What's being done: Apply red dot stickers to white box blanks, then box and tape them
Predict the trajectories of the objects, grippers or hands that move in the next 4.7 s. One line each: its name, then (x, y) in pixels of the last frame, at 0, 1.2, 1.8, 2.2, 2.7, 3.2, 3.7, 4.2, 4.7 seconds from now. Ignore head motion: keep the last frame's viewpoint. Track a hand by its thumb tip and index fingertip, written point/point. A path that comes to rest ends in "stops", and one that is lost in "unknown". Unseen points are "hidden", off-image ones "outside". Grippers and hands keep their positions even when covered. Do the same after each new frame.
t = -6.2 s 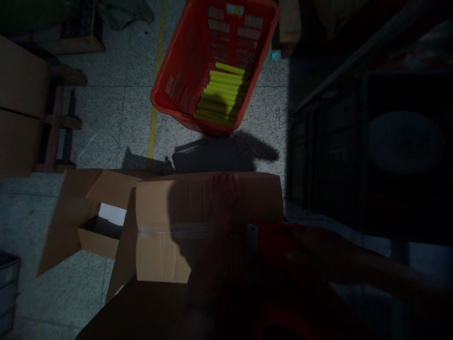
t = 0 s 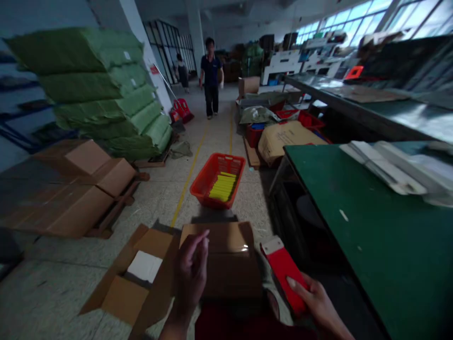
red tape dispenser: (285, 274) outside (236, 335) (259, 318) (257, 258) (257, 248) (257, 249) hidden hidden
left hand: (207, 244)/(209, 234) (211, 280)/(228, 319) (229, 286)/(232, 292) (246, 264)/(248, 269) (247, 218)/(247, 221) (250, 214)/(249, 218) (250, 220)/(249, 223) (253, 220)/(249, 224) unknown
right hand: (294, 286)/(285, 284) outside outside (260, 333)/(260, 337) (258, 257)/(257, 266) (258, 245)/(256, 253) (258, 246)/(256, 255) unknown

